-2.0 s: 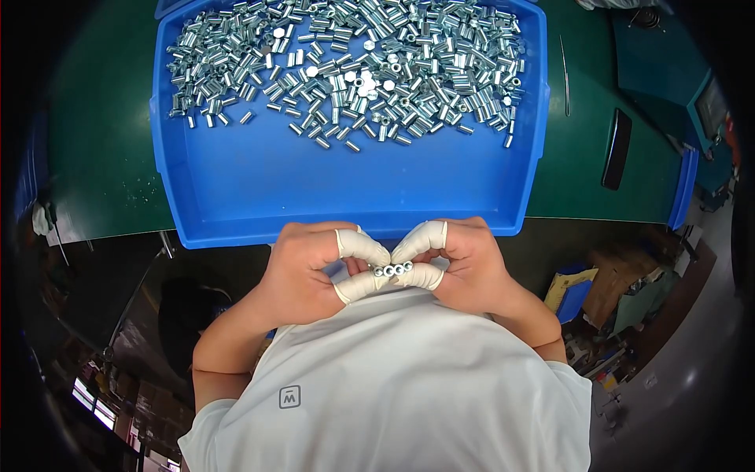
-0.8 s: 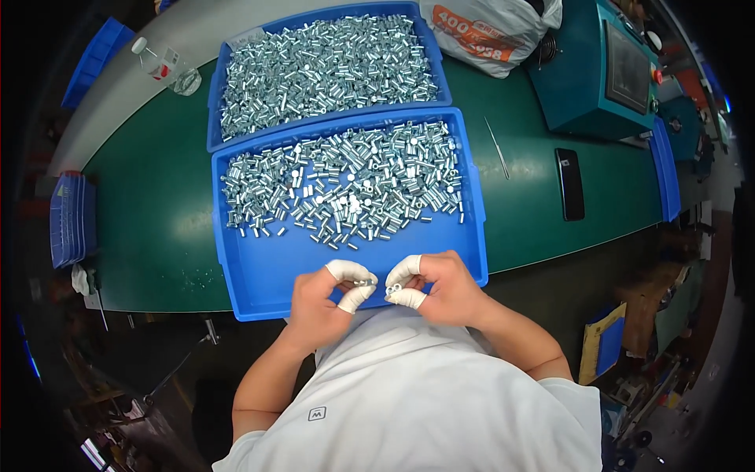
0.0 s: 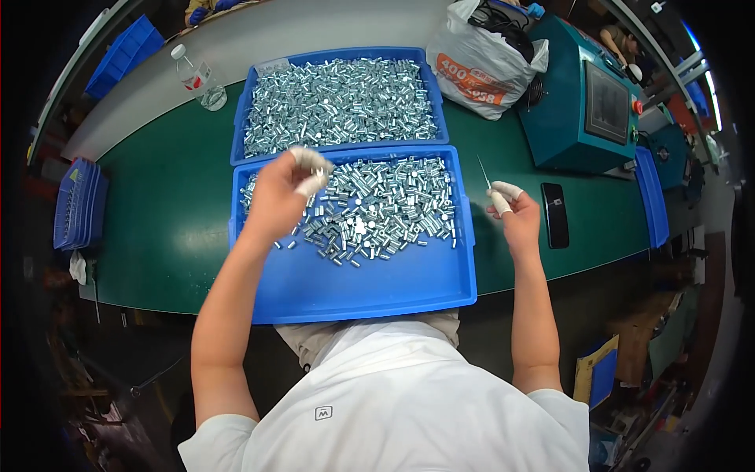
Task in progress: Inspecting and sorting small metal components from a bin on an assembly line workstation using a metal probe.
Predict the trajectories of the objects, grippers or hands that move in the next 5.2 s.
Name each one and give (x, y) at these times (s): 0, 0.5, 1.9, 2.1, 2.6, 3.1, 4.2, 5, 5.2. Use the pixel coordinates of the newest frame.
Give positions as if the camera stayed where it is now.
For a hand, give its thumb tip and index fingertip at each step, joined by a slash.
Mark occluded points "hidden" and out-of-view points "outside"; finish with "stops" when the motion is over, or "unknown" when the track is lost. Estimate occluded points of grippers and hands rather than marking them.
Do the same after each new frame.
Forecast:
first bunch of small silver metal sleeves: (319, 172) hidden hidden hidden (308, 163) (330, 283) (350, 307) (356, 304) (355, 304)
thin metal probe: (487, 183) (489, 181) (491, 192) (493, 190) (491, 192) hidden (406, 290) (397, 297) (400, 293)
left hand: (325, 180)/(324, 170) (306, 63)/(303, 60) (304, 84)/(302, 77) (298, 85)/(293, 77) (297, 160)/(304, 149) (323, 286)/(319, 277) (348, 308)/(343, 297) (351, 305)/(354, 296) (351, 303)/(355, 295)
right hand: (489, 194)/(490, 183) (495, 195)/(499, 183) (499, 206)/(493, 190) (495, 211)/(490, 198) (502, 209)/(497, 181) (424, 252)/(421, 253) (389, 303)/(385, 298) (375, 303)/(370, 298) (377, 299)/(369, 293)

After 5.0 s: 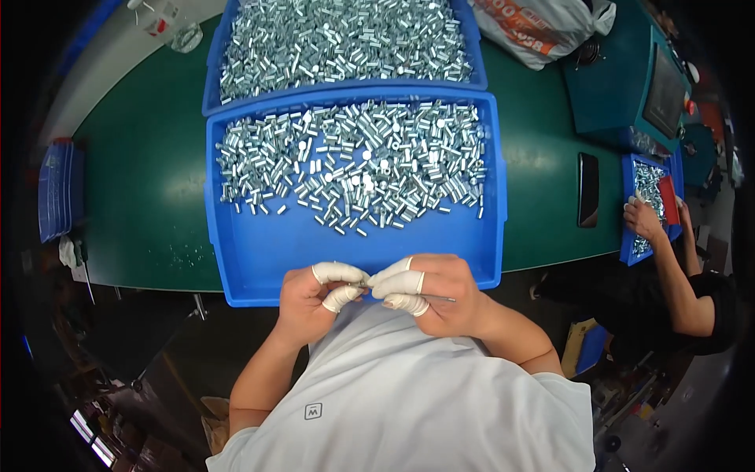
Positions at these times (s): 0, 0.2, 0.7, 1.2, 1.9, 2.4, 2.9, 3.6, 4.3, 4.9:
first bunch of small silver metal sleeves: (360, 286) (359, 283) (350, 275) (344, 270) (335, 270) (335, 270) (342, 271) (332, 270) (332, 271) (328, 261)
thin metal probe: (413, 295) (414, 286) (403, 271) (392, 286) (389, 277) (389, 275) (392, 270) (384, 276) (381, 285) (369, 274)
left hand: (355, 287)/(358, 278) (354, 280)/(359, 273) (345, 276)/(343, 269) (338, 265)/(340, 257) (331, 266)/(330, 256) (328, 268)/(324, 260) (336, 268)/(333, 261) (328, 265)/(325, 256) (326, 265)/(329, 260) (322, 254)/(324, 250)
right hand: (384, 297)/(378, 290) (387, 288)/(377, 282) (380, 278)/(363, 267) (378, 281)/(356, 271) (372, 281)/(351, 269) (373, 279)/(349, 269) (378, 274)/(357, 268) (373, 280)/(351, 276) (384, 281)/(354, 291) (377, 284)/(344, 291)

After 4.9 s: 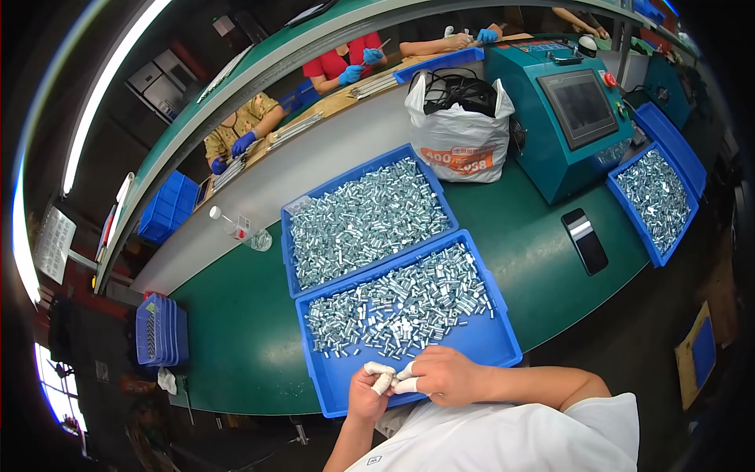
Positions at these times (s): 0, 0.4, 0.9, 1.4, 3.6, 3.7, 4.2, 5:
left hand: (387, 374)/(389, 371) (389, 376)/(390, 373) (390, 376)/(390, 373) (389, 376)/(390, 373) (380, 370)/(375, 371) (376, 369)/(373, 371) stops
right hand: (424, 384)/(398, 390) (421, 377)/(399, 383) (418, 376)/(399, 375) (416, 378)/(396, 379) (404, 371)/(392, 372) (400, 377)/(391, 380) (397, 373)/(388, 374) (390, 365)/(380, 365)

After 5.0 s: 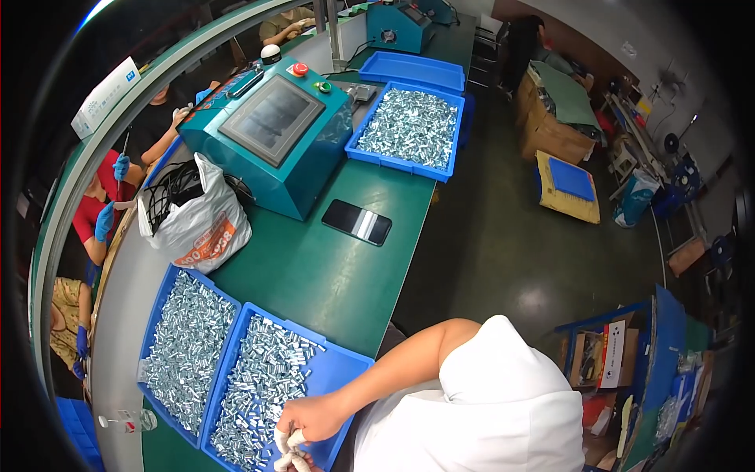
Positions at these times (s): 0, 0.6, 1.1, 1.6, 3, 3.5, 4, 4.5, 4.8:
first bunch of small silver metal sleeves: hidden hidden (302, 456) outside hidden hidden hidden hidden hidden
thin metal probe: hidden hidden (306, 416) hidden (311, 308) stops
left hand: (292, 454)/(293, 456) (293, 454)/(293, 455) (291, 456)/(292, 458) outside/(260, 471) (216, 454)/(211, 455) (222, 436)/(212, 429) (250, 426)/(230, 412) (254, 418)/(245, 410) (254, 422)/(246, 411)
right hand: (294, 445)/(289, 451) (303, 452)/(298, 459) (293, 428)/(290, 436) (322, 281)/(308, 281) (330, 369)/(318, 374) (328, 370)/(317, 373) (299, 379)/(288, 383) (253, 389)/(240, 386) (256, 392)/(244, 390)

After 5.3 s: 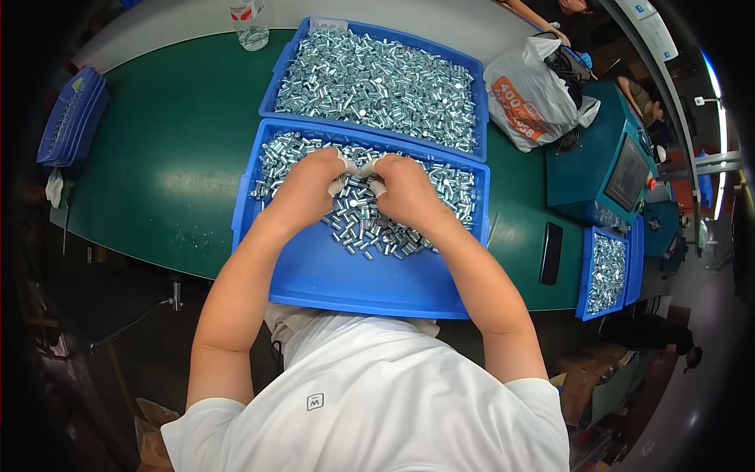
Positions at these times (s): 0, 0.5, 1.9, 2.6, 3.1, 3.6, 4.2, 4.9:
second bunch of small silver metal sleeves: (359, 172) (362, 171) (387, 216) (389, 214) (390, 214) (397, 257) (394, 309) (396, 311)
left hand: (335, 183)/(348, 169) (349, 174)/(357, 164) (382, 221)/(385, 207) (384, 220)/(387, 208) (383, 221)/(386, 209) (390, 266)/(390, 256) (386, 312)/(388, 303) (387, 314)/(390, 302)
right hand: (377, 184)/(367, 173) (383, 188)/(368, 170) (393, 219)/(391, 207) (395, 219)/(393, 205) (392, 221)/(392, 206) (400, 263)/(397, 250) (397, 313)/(399, 302) (397, 315)/(401, 303)

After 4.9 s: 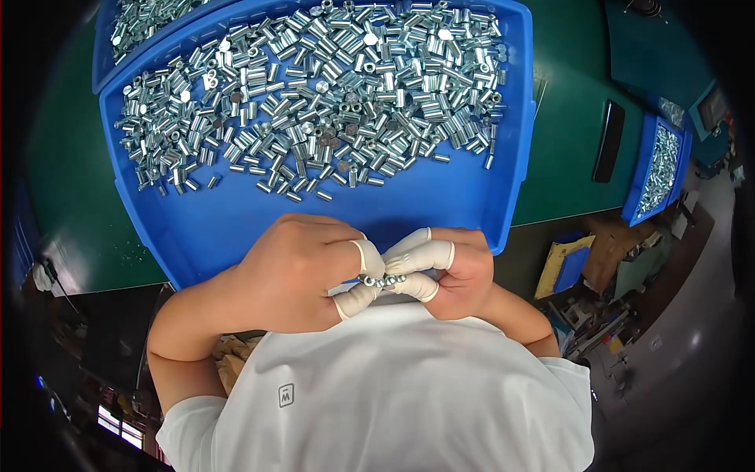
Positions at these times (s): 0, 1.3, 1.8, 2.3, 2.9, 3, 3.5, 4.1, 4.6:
second bunch of small silver metal sleeves: (383, 281) (382, 274) (382, 275) (384, 263) (382, 248) (383, 245) (373, 226) outside hidden
left hand: (372, 285)/(370, 277) (373, 282)/(370, 271) (374, 282)/(373, 269) (373, 273)/(371, 262) (372, 259)/(374, 243) (372, 255)/(380, 231) (370, 235)/(393, 221) unknown
right hand: (387, 284)/(390, 265) (387, 282)/(386, 261) (389, 277)/(388, 261) (386, 276)/(386, 252) (389, 258)/(386, 239) (391, 256)/(387, 236) (375, 236)/(370, 213) (380, 210)/(363, 195) (379, 222)/(362, 205)

